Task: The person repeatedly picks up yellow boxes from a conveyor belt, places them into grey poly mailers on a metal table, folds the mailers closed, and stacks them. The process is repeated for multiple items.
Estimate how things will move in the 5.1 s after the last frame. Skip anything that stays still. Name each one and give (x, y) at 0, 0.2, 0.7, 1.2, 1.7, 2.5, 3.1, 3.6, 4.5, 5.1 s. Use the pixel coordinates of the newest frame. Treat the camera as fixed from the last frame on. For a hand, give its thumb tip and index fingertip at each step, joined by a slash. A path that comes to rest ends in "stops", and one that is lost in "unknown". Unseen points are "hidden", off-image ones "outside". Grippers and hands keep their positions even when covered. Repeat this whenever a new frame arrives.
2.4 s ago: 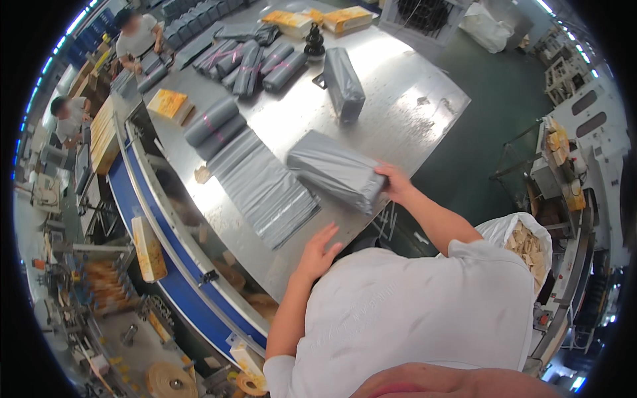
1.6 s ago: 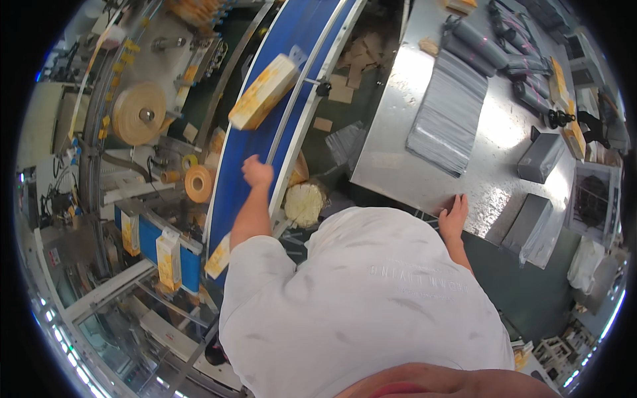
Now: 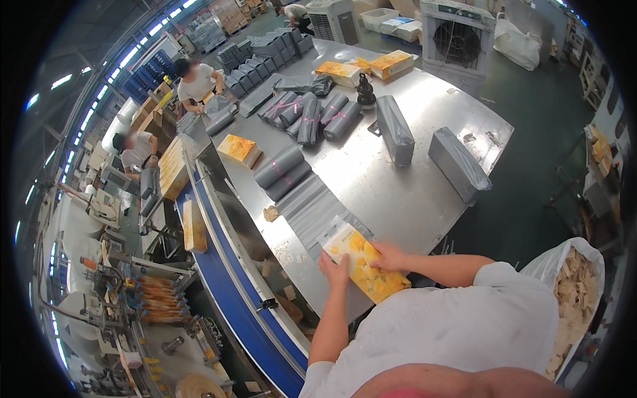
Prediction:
grey poly mailer: (318, 214) (318, 214) (318, 214) (312, 217) (313, 213) (306, 223) (347, 251) (331, 239) (328, 242) (321, 228)
left hand: (342, 255)/(319, 246) (326, 248)/(305, 243) (328, 262)/(321, 255) (336, 254)/(325, 244) (346, 251)/(330, 241) (335, 265)/(320, 258) (362, 306)/(360, 304) (354, 296)/(352, 300) (344, 297)/(346, 290) (327, 267)/(327, 273)
right hand: (368, 264)/(365, 243) (371, 266)/(366, 257) (357, 241)/(351, 237) (359, 243)/(342, 232) (362, 237)/(344, 228) (352, 234)/(350, 230) (397, 277)/(398, 275) (362, 289)/(356, 282) (444, 261)/(434, 253) (363, 236)/(366, 239)

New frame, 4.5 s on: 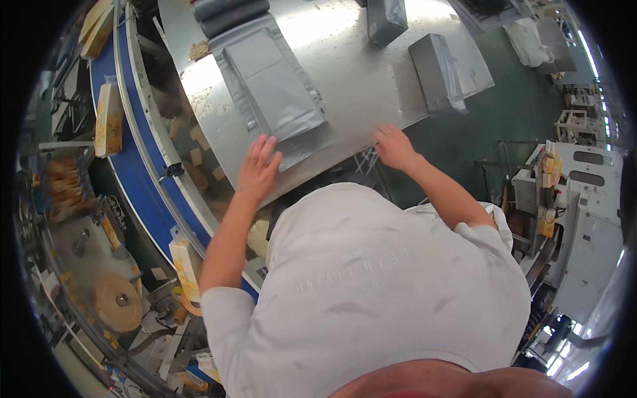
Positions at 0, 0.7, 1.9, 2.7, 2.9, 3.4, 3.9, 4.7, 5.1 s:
grey poly mailer: (273, 88) (267, 71) (432, 73) (440, 75) stops
yellow floral box: hidden hidden hidden (233, 303) (224, 296) (160, 197) (293, 139) (287, 133) (298, 134)
grey poly mailer: hidden hidden (269, 69) (269, 69) (269, 69) (269, 69) (269, 69) (269, 69) (267, 45)
left hand: (272, 163)/(279, 154) (258, 121)/(256, 128) (305, 170)/(304, 162) (238, 302)/(222, 300) (225, 290)/(210, 287) (166, 204)/(130, 209) (294, 142)/(279, 97) (256, 95)/(228, 88) (273, 98)/(273, 82)
right hand: (392, 159)/(383, 146) (313, 95)/(315, 101) (443, 98)/(456, 85) (365, 131)/(362, 110) (360, 126)/(359, 110) (349, 109)/(345, 92) (314, 132)/(316, 105) (304, 101)/(296, 85) (310, 97)/(295, 72)

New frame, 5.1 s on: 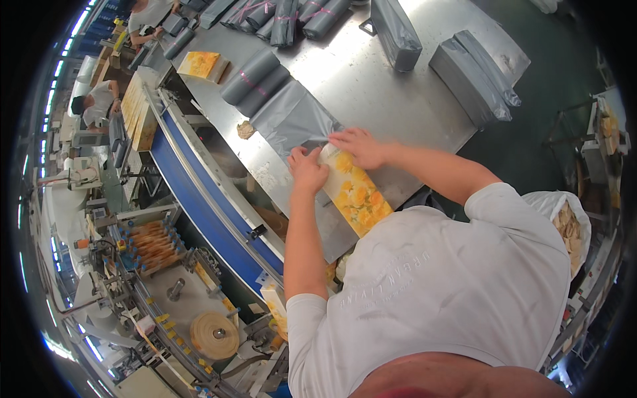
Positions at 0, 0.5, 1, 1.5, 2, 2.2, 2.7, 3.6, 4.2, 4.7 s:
grey poly mailer: (296, 121) (296, 124) (293, 125) (326, 159) (322, 153) (327, 155) (319, 152) (310, 138) (449, 90) (452, 92)
left hand: (321, 168)/(316, 152) (325, 157)/(308, 151) (308, 170)/(307, 172) (346, 221)/(345, 222) (350, 220)/(349, 219) (352, 221)/(351, 219) (344, 216)/(345, 211) (340, 180)/(326, 172) (341, 233)/(338, 227) (315, 328)/(310, 330)
right hand: (352, 158)/(331, 139) (353, 163)/(334, 144) (348, 149)/(349, 146) (391, 191)/(394, 190) (353, 221)/(352, 218) (379, 221)/(379, 217) (401, 179)/(382, 179) (342, 155)/(341, 140) (472, 117)/(478, 104) (404, 178)/(394, 164)

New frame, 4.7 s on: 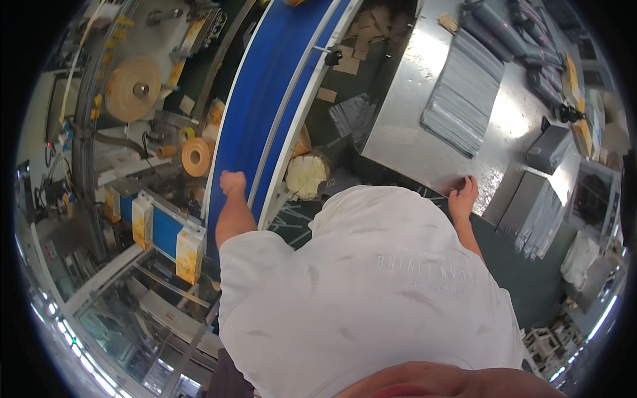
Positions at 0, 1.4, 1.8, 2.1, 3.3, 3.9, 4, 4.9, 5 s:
yellow floral box: (189, 254) (236, 172) (352, 66) (452, 156) (437, 140) hidden hidden hidden hidden
grey poly mailer: (463, 95) (463, 95) (463, 95) (463, 95) (474, 72) (464, 114) (468, 113) (476, 122) (476, 122)
left hand: (238, 174)/(229, 170) (240, 180)/(221, 157) (319, 70)/(299, 28) (441, 120)/(434, 93) (435, 104)/(436, 89) (405, 145)/(398, 143) (405, 144)/(399, 142) (404, 157)/(410, 149) (411, 155)/(424, 151)
right hand: (456, 189)/(465, 177) (456, 189)/(460, 181) (442, 164)/(453, 147) (451, 157)/(463, 140) (471, 127)/(468, 126) (450, 181)/(449, 182) (443, 180)/(444, 182) (446, 270)/(447, 265) (461, 244)/(463, 241)

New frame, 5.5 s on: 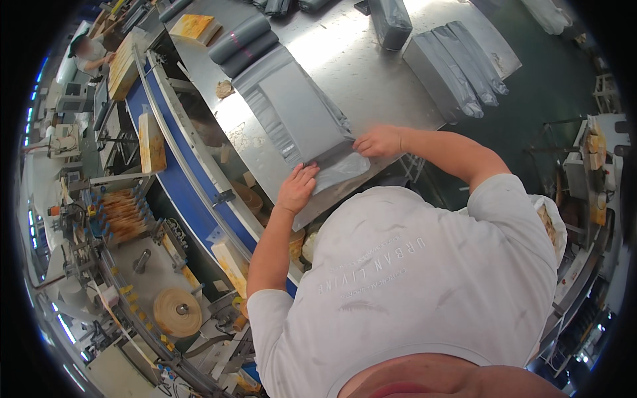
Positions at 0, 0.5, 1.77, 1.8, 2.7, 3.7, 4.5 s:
grey poly mailer: (304, 117) (301, 106) (431, 85) stops
yellow floral box: hidden hidden (225, 246) (224, 243) (207, 213) (138, 80) (138, 80)
yellow floral box: hidden hidden (262, 375) (262, 375) hidden (196, 250) (323, 148)
grey poly mailer: hidden hidden (291, 107) (291, 107) (291, 107) (291, 107) (275, 90)
left hand: (312, 184)/(313, 180) (296, 143)/(292, 142) (238, 271)/(218, 268) (236, 268)/(217, 265) (226, 217)/(213, 221) (215, 248)/(190, 250) (298, 132)/(287, 116)
right hand: (367, 153)/(366, 152) (337, 123)/(339, 113) (401, 138)/(403, 117) (400, 139)/(402, 117) (370, 167)/(363, 153) (340, 176)/(333, 163) (335, 119)/(314, 110)

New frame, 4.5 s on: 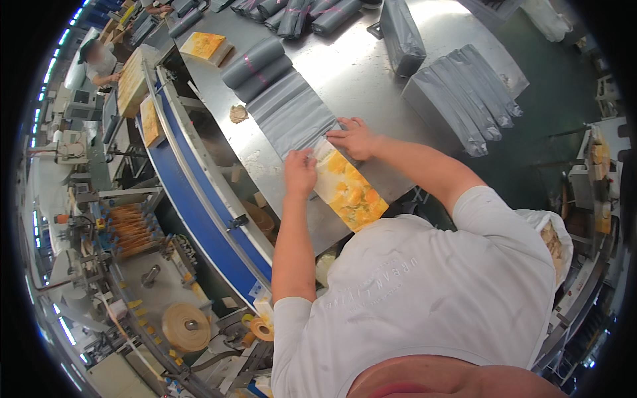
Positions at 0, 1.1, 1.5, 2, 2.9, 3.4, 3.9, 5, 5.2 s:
yellow floral box: (346, 186) (353, 175) (341, 187) (341, 187) hidden hidden hidden hidden hidden
grey poly mailer: (293, 116) (286, 138) (298, 129) (312, 138) (316, 151) (309, 145) (305, 133) (422, 130) (434, 134)
left hand: (315, 160)/(305, 144) (338, 180)/(320, 168) (309, 170)/(303, 166) (323, 202)/(320, 202) (336, 216)/(335, 215) (322, 206)/(325, 200) (300, 170)/(299, 173) (321, 235)/(321, 229) (273, 275)/(262, 272)
right hand: (351, 147)/(331, 138) (342, 142)/(336, 138) (349, 149)/(349, 146) (376, 180)/(378, 179) (412, 215)/(413, 213) (374, 175)/(363, 176) (342, 142)/(348, 139) (405, 146)/(410, 121) (413, 135)/(419, 111)

